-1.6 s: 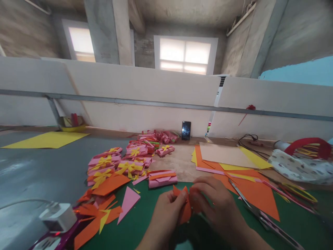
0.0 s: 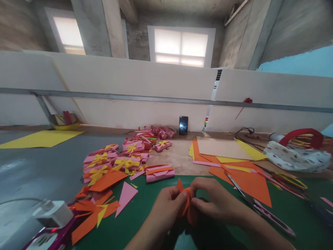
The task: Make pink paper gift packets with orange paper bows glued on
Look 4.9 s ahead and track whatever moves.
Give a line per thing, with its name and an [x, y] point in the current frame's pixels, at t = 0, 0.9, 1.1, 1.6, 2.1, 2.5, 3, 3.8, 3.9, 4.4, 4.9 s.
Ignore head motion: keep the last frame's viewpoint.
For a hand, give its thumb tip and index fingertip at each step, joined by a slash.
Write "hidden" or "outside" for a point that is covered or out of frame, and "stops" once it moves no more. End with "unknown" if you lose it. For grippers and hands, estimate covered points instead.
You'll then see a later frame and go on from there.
orange paper bow: [187, 200] [188, 199] [189, 199] [188, 198] [189, 198] [189, 198] [190, 198] [187, 184] [189, 186] [193, 202] [186, 191]
left hand: [195, 190]/[187, 204] [194, 187]/[186, 205] [194, 191]/[188, 206] [193, 187]/[186, 205] [189, 208]/[193, 205] [192, 205]/[193, 205] [192, 205]/[193, 204] [193, 193]/[192, 187] [195, 194]/[192, 183] [195, 206]/[190, 196] [189, 191]/[184, 191]
right hand: [196, 200]/[194, 204] [196, 194]/[195, 199] [195, 193]/[195, 198] [196, 192]/[197, 197] [194, 193]/[194, 197] [194, 195]/[194, 196] [195, 196]/[185, 178] [194, 186]/[193, 166] [197, 187]/[193, 165] [201, 203]/[188, 182] [202, 166]/[198, 166]

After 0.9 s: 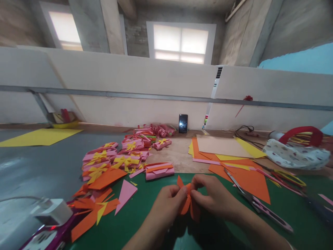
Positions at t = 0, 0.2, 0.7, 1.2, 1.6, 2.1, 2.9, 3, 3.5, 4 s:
orange paper bow: [188, 197] [188, 196] [188, 195] [188, 195] [188, 195] [190, 195] [187, 182] [189, 183] [192, 200] [186, 189]
left hand: [194, 185]/[186, 202] [193, 189]/[187, 203] [193, 185]/[186, 202] [188, 205]/[193, 202] [192, 202]/[193, 203] [192, 202]/[192, 202] [193, 191]/[191, 185] [194, 192]/[191, 181] [195, 204]/[190, 193] [188, 189]/[184, 189]
right hand: [195, 192]/[194, 196] [194, 190]/[194, 195] [195, 190]/[197, 195] [194, 190]/[193, 194] [194, 192]/[193, 194] [195, 193]/[185, 176] [194, 184]/[192, 164] [196, 185]/[192, 163] [201, 200]/[188, 179] [201, 164]/[198, 164]

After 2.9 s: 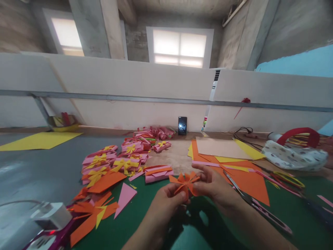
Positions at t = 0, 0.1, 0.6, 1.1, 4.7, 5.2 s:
orange paper bow: [186, 184] [188, 186] [191, 202] [185, 191] [191, 201] [191, 204]
blue hot glue gun: [319, 210] [319, 210] [319, 210] [319, 210] hidden [228, 226]
left hand: [191, 193]/[190, 187] [193, 194]/[190, 183] [194, 206]/[189, 196] [187, 191]/[183, 191] [190, 202]/[186, 191] [192, 204]/[187, 192]
right hand: [192, 186]/[191, 166] [195, 187]/[191, 165] [199, 202]/[187, 182] [200, 166]/[197, 166] unknown

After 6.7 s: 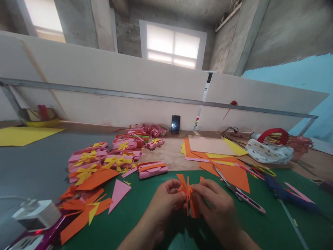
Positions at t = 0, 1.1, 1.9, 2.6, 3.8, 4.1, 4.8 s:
left hand: [189, 198]/[185, 188] [190, 199]/[185, 189] [190, 199]/[185, 189] [190, 198]/[185, 189] [188, 191]/[181, 184] [194, 197]/[186, 185] [194, 197]/[182, 178]
right hand: [198, 192]/[191, 191] [197, 191]/[192, 193] [196, 193]/[193, 200] [196, 195]/[194, 204] [197, 188]/[196, 177] [193, 192]/[195, 177] [193, 203]/[193, 180]

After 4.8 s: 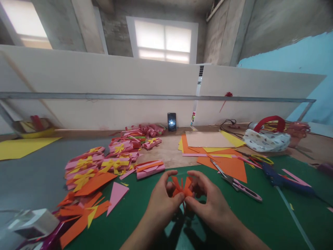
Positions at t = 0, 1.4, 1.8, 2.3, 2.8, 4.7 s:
orange paper bow: [182, 190] [185, 191] [183, 189] [184, 193] [188, 195] [205, 218]
blue hot glue gun: [281, 181] hidden hidden hidden [215, 209] [284, 183]
left hand: [188, 193]/[177, 174] [184, 182]/[178, 188] [183, 184]/[183, 183] [182, 185]/[183, 184] [184, 193]/[179, 183] [190, 195]/[189, 194]

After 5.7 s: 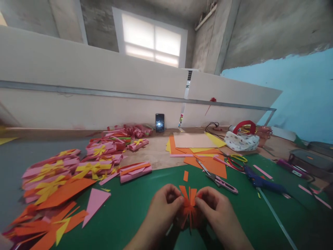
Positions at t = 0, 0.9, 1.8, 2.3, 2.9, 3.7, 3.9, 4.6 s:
orange paper bow: [189, 206] [186, 209] [185, 209] [186, 207] [183, 201] [187, 199] stops
left hand: [188, 198]/[179, 198] [187, 205]/[183, 198] [189, 203]/[183, 197] [187, 202]/[182, 194] [189, 200]/[180, 198] [192, 201]/[184, 200] stops
right hand: [194, 198]/[195, 202] [195, 200]/[187, 199] [191, 202]/[187, 199] [204, 206]/[197, 195] [190, 207]/[188, 213] [188, 205]/[194, 199] [188, 205]/[191, 196] [187, 208]/[189, 199]

